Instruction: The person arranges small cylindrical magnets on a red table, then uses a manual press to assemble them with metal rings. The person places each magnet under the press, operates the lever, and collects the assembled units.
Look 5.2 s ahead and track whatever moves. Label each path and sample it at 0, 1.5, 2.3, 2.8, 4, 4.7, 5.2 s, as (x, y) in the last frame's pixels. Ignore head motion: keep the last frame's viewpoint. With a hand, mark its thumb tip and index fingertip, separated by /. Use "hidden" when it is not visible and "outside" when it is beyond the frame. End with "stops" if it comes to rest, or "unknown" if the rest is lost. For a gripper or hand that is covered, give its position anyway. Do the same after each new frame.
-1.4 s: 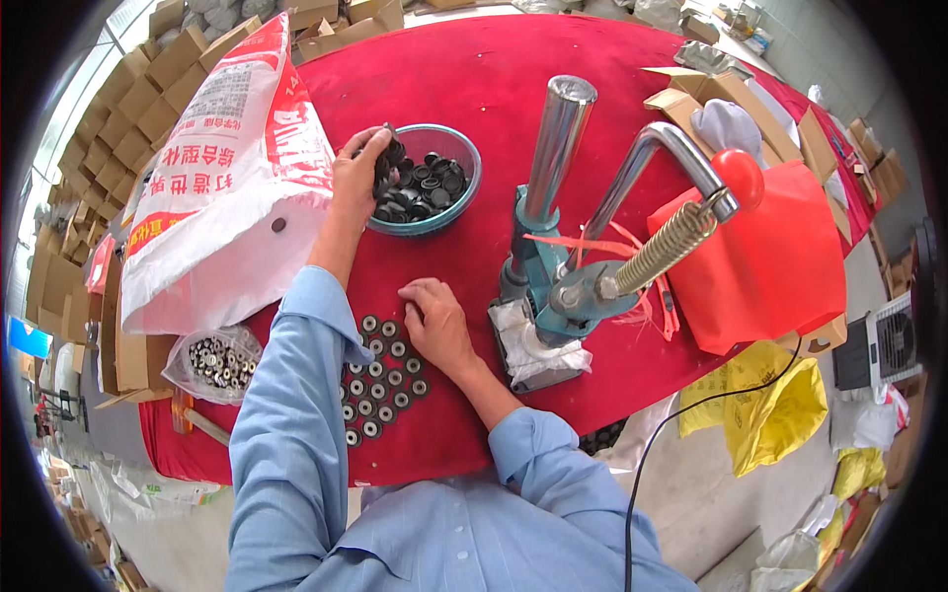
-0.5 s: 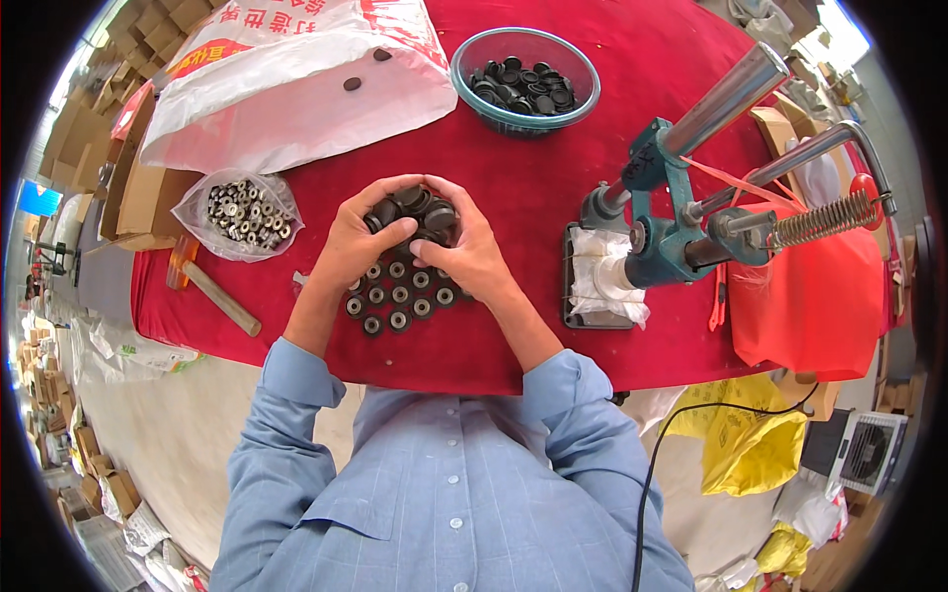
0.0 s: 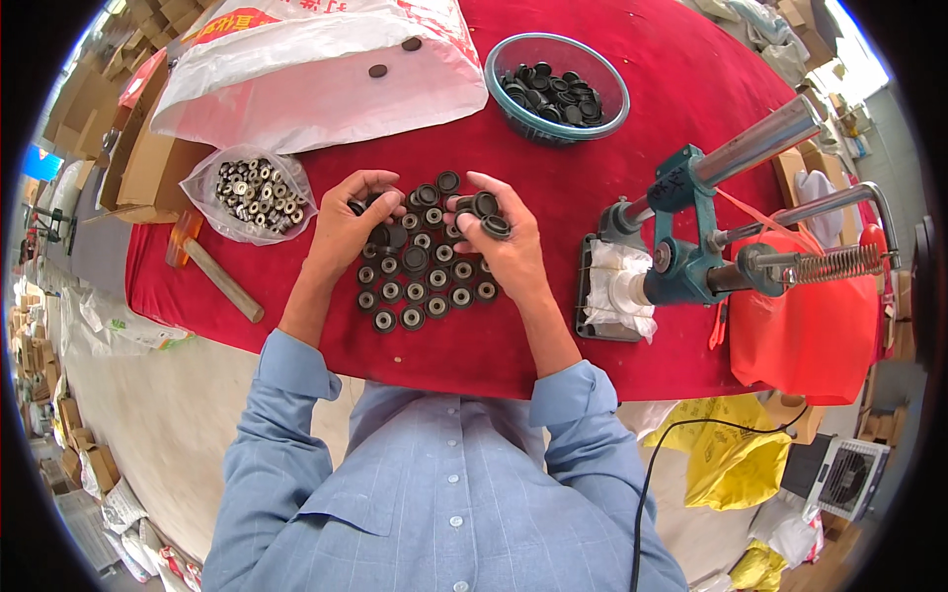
black round cap: hidden hidden (348, 287) (365, 298) (387, 323) stops
black round cap: hidden hidden hidden (453, 294) (489, 292) (494, 293) (497, 296)
left hand: (394, 197)/(396, 178) (385, 271)/(383, 263) (363, 296)/(362, 264) (375, 312)/(364, 280) (384, 325)/(379, 309) (388, 326)/(383, 315) (396, 337)/(393, 317)
right hand: (459, 220)/(469, 176) (446, 264)/(437, 234) (430, 261)/(420, 235) (450, 317)/(449, 286) (498, 307)/(493, 291) (500, 312)/(494, 296) (506, 314)/(499, 300)

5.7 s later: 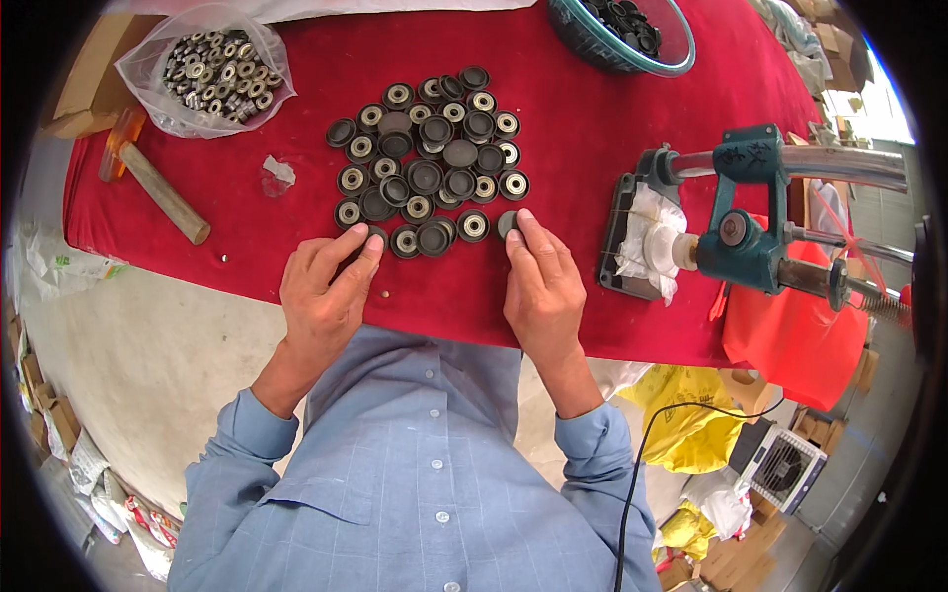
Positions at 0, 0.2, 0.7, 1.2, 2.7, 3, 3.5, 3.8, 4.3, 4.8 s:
black round cap: (432, 238) (432, 238) (432, 234) (405, 254) (408, 239) stops
black round cap: hidden hidden (460, 181) (460, 185) (474, 227) (474, 225) hidden hidden hidden (480, 224)
black round cap: hidden hidden hidden hidden (422, 177) (422, 177) (422, 174) (435, 182) (455, 197) (440, 232)
black round cap: hidden hidden hidden (374, 203) (374, 203) (363, 206) (344, 211) stops
left hand: (366, 262)/(379, 238) (365, 261)/(378, 239) (423, 263)/(417, 218) (417, 260)/(407, 240) (397, 267)/(408, 250) (380, 219)/(398, 197) (330, 206)/(335, 194) (343, 216)/(345, 198) (351, 237)/(355, 210) (341, 236)/(354, 213)
right hand: (513, 252)/(512, 231) (514, 260)/(511, 235) (477, 243)/(481, 212) (460, 199)/(472, 172) (479, 263)/(473, 236) (480, 249)/(473, 222) (429, 196)/(430, 164) (426, 203)/(433, 167) (454, 213)/(462, 184) (449, 260)/(445, 241)

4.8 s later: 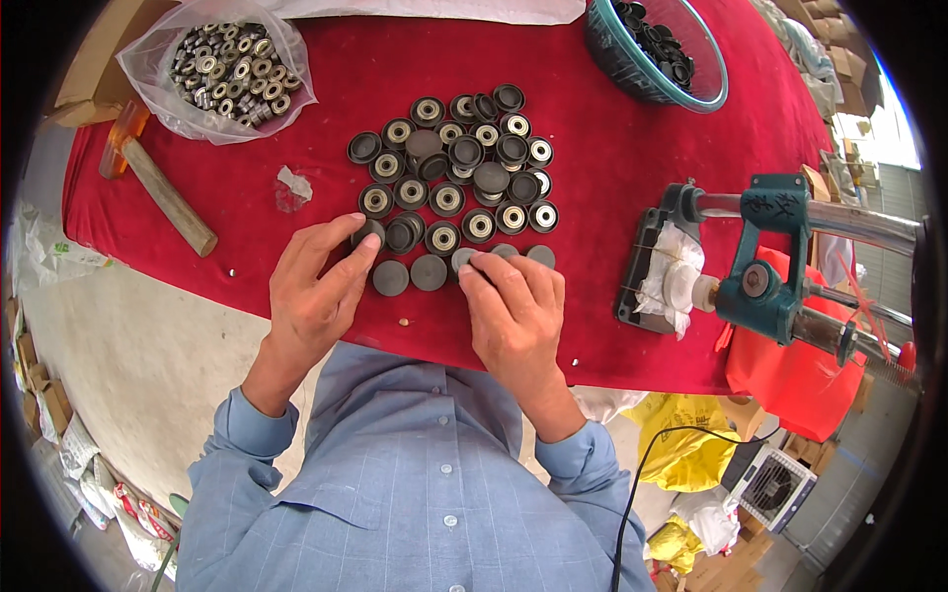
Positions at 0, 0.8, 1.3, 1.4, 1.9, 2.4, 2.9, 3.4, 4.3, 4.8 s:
black round cap: (400, 234) (409, 235) (411, 209) (409, 214) (419, 221) (409, 228) stops
black round cap: (523, 188) (523, 188) (523, 188) (523, 188) (523, 188) (523, 188) (530, 193) (558, 220) (545, 219) (545, 218)
left hand: (358, 257)/(376, 236) (404, 251)/(409, 216) (395, 230)/(401, 213) (392, 234)/(400, 223) (396, 244)/(416, 217) (396, 281)/(404, 239) (373, 277)/(385, 229) (361, 302)/(375, 252) (352, 302)/(365, 250) (345, 266)/(358, 224)
right hand: (471, 289)/(469, 270) (504, 277)/(503, 248) (493, 289)/(487, 267) (494, 290)/(489, 267) (497, 285)/(493, 262) (534, 243)/(539, 214) (522, 206)/(532, 174) (554, 231)/(562, 207) (560, 252)/(549, 219) (559, 249)/(556, 217)

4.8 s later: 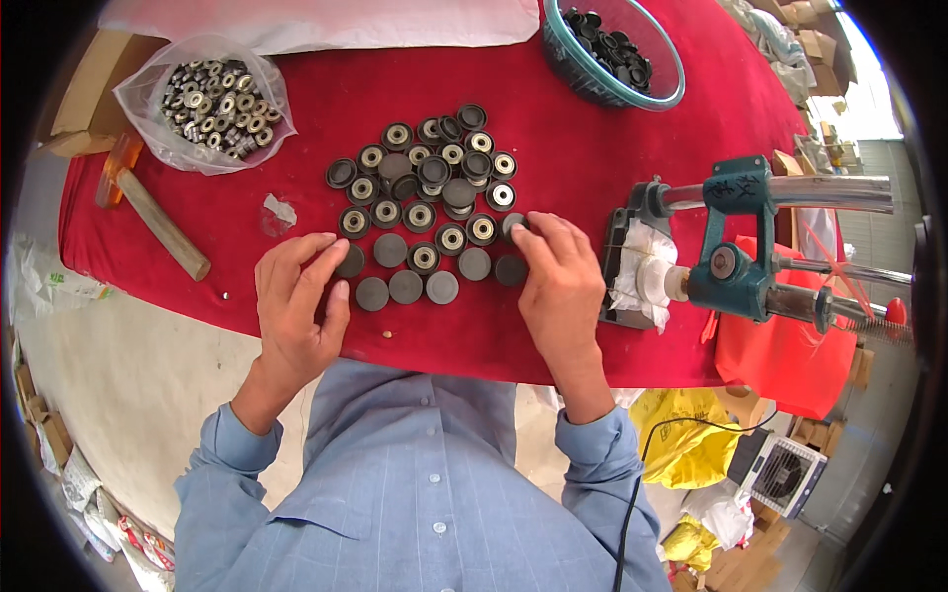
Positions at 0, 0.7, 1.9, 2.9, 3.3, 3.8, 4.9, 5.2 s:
black round cap: (341, 173) (345, 171) (352, 219) stops
black round cap: (459, 192) (476, 197) (456, 236) stops
black round cap: hidden hidden hidden (502, 217) (483, 222) (479, 228) (484, 230) hidden
black round cap: hidden hidden hidden hidden (406, 184) (399, 188) (422, 259) (424, 257)
left hand: (330, 283)/(340, 243) (336, 206)/(338, 170) (352, 241)/(357, 221) (353, 260)/(360, 226) (363, 226)/(366, 190) (389, 204)/(395, 173) (407, 302)/(419, 268) (410, 300)/(421, 268)
right hand: (532, 254)/(527, 225) (471, 213)/(482, 195) (482, 259)/(473, 225) (494, 219)/(498, 200) (500, 247)/(487, 225) (490, 269)/(481, 238) (503, 263)/(493, 232) (451, 193)/(453, 163)

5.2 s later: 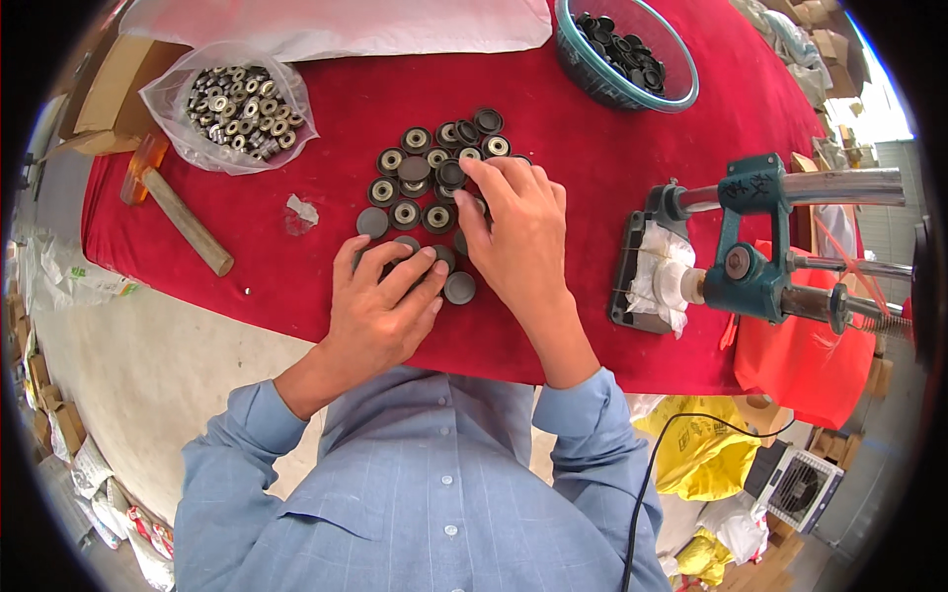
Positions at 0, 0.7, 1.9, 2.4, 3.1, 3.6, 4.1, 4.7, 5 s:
black round cap: (453, 173) (439, 212) stops
black round cap: (413, 169) (406, 168) (391, 213) (403, 212) stops
black round cap: hidden hidden (488, 121) (488, 121) (488, 121) (487, 122) (536, 151) (516, 196) (519, 200)
black round cap: hidden hidden (467, 131) (467, 131) (467, 131) (464, 131) (461, 131) (453, 206) (467, 199)
left hand: (428, 301)/(439, 270) (413, 190)/(420, 163) (391, 234)/(390, 204) (403, 237)/(411, 209) (402, 253)/(412, 216) (447, 144)/(439, 110) (464, 142)/(468, 117) (445, 221)/(455, 199) (451, 217)/(465, 194)
right hand: (468, 197)/(469, 167) (452, 216)/(447, 203) (451, 259)/(441, 232) (505, 246)/(491, 220) (636, 85)/(636, 65) (493, 121)/(497, 100) (526, 156)/(533, 134) (521, 217)/(517, 196) (528, 245)/(518, 211)

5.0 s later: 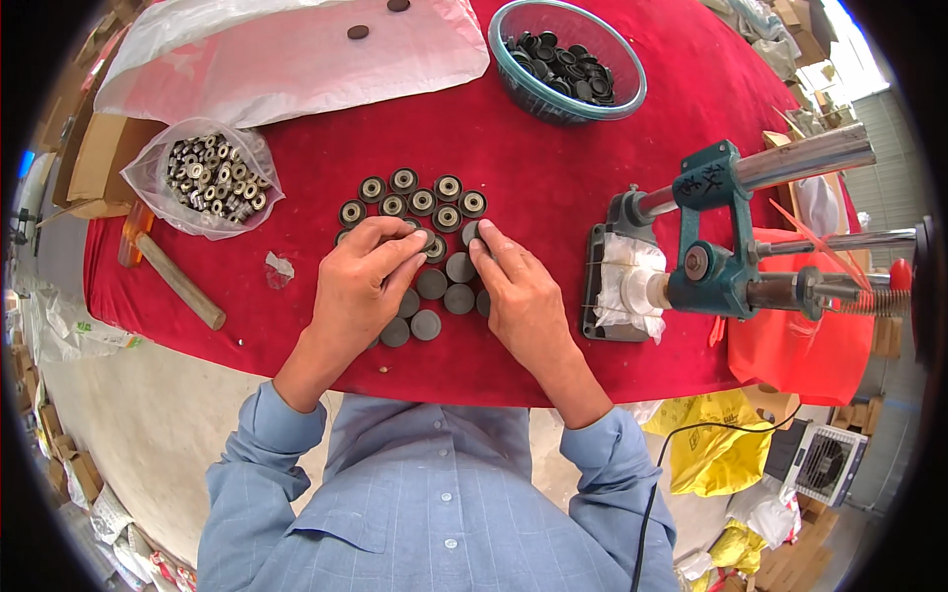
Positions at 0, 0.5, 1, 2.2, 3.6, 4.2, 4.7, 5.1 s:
handful of black round caps: hidden hidden hidden hidden (541, 50) (581, 38) (399, 121) (408, 143)
left hand: (413, 257)/(421, 235) (415, 252)/(426, 232) (417, 260)/(428, 240) (411, 282)/(434, 253) (327, 274)/(320, 247) (326, 268)/(323, 247) (318, 228)/(312, 190) (353, 171)/(352, 138)
right hand: (493, 273)/(477, 242) (476, 261)/(472, 237) (478, 257)/(473, 233) (481, 258)/(473, 232) (514, 62)/(539, 41) (560, 34)/(575, 29) (389, 131)/(390, 114) (459, 144)/(461, 131)

